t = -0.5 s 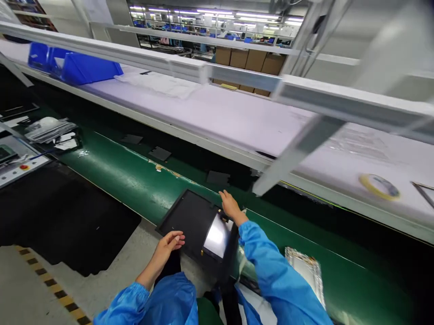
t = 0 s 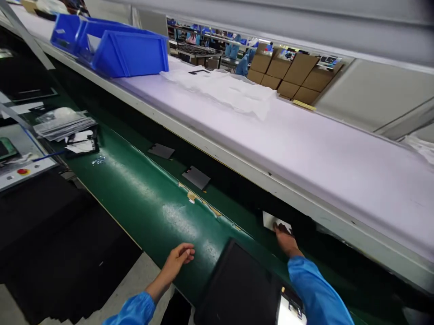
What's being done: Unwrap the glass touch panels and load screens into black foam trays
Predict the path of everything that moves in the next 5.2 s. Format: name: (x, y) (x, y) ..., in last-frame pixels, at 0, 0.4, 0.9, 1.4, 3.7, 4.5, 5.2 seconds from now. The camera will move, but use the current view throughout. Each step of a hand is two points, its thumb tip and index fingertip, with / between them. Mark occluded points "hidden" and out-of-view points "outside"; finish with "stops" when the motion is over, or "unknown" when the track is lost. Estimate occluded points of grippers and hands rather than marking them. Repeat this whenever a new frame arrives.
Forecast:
tablet screen with silver back: (277, 222) (197, 213) (153, 219) (171, 221) hidden hidden hidden
tablet screen with silver back: (197, 178) (197, 178) (200, 177) (189, 215) (237, 289) stops
tablet screen with silver back: (161, 151) (161, 151) (161, 151) (161, 151) (192, 165) outside outside
left hand: (194, 249)/(194, 248) (193, 215)/(198, 211) (152, 223)/(156, 219) (178, 223)/(181, 219) (133, 220)/(138, 227) outside (176, 323)/(180, 315)
right hand: (280, 230)/(273, 222) (214, 209)/(212, 212) (202, 190)/(200, 180) (192, 239)/(185, 218) (190, 168)/(190, 166) outside outside

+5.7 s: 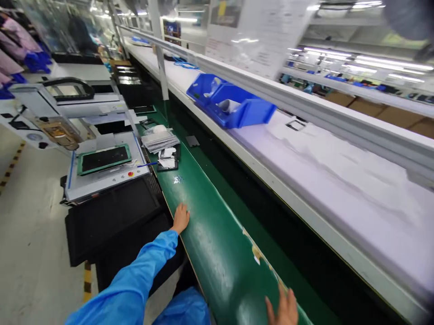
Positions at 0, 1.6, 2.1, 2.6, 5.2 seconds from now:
tablet screen with silver back: (193, 141) (200, 147) outside outside hidden
black foam tray: (112, 217) (112, 217) hidden hidden outside
left hand: (187, 212)/(187, 207) (182, 188)/(180, 182) (193, 216)/(192, 204) outside outside
right hand: (258, 275)/(265, 262) (219, 167)/(220, 170) outside outside unknown

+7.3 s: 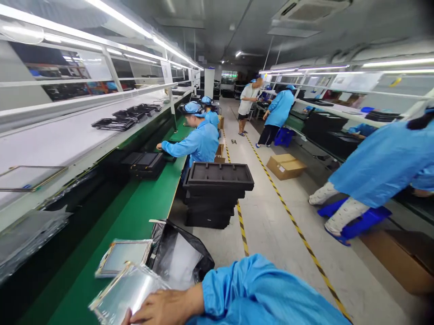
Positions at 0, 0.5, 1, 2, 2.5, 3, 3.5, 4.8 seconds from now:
clear plastic sleeve: hidden outside outside outside (161, 283) (162, 278) (163, 275) hidden

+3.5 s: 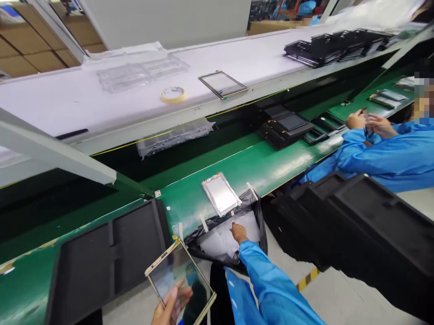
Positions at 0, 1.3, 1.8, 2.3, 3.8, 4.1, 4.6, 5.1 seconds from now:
gold-edged glass touch panel: (180, 284) (195, 236) (234, 77) (224, 81) (214, 78) stops
gold-edged glass touch panel: (221, 194) (221, 194) (221, 194) (221, 194) (171, 233) (151, 267) (131, 303) outside
clear plastic sleeve: hidden hidden hidden hidden (161, 237) (138, 269) (116, 306) outside
left hand: (176, 288)/(183, 282) (183, 259)/(193, 240) (176, 270)/(186, 258) (163, 274)/(170, 266) (145, 274)/(163, 244) (122, 281)/(150, 267) outside/(139, 281) outside
right hand: (232, 229)/(231, 225) (215, 255)/(213, 235) (251, 73)/(251, 73) (242, 55)/(246, 68) (177, 273)/(164, 252) outside outside outside

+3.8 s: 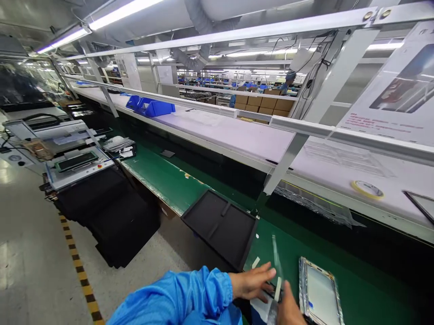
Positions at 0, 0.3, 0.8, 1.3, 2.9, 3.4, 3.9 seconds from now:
gold-edged glass touch panel: (277, 269) (258, 271) (238, 271) (254, 300) hidden hidden (234, 300)
clear plastic sleeve: (277, 264) (262, 263) (242, 264) (263, 298) outside outside outside
left hand: (271, 273)/(271, 268) (250, 256)/(261, 270) (231, 253)/(245, 266) (226, 308)/(242, 300) unknown
right hand: (269, 302)/(274, 276) (240, 308)/(243, 280) (225, 299)/(226, 300) (236, 284)/(236, 288) outside/(265, 321) outside outside

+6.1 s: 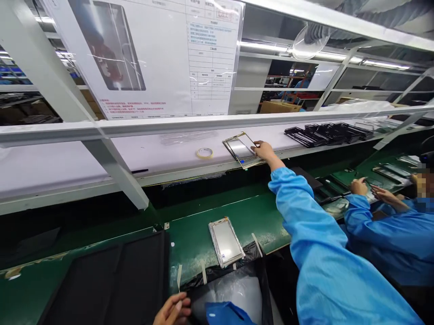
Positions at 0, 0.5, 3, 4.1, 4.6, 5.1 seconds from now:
tablet screen with silver back: (37, 242) (37, 242) (36, 254) (131, 277) (128, 286) (128, 286)
left hand: (180, 299)/(185, 295) (165, 305)/(169, 305) (28, 260)/(31, 255) (124, 284)/(121, 276) outside (193, 287)/(198, 277)
right hand: (251, 147)/(254, 145) (247, 143)/(252, 144) outside (223, 267)/(223, 250) (216, 261)/(222, 241) (213, 291)/(211, 267)

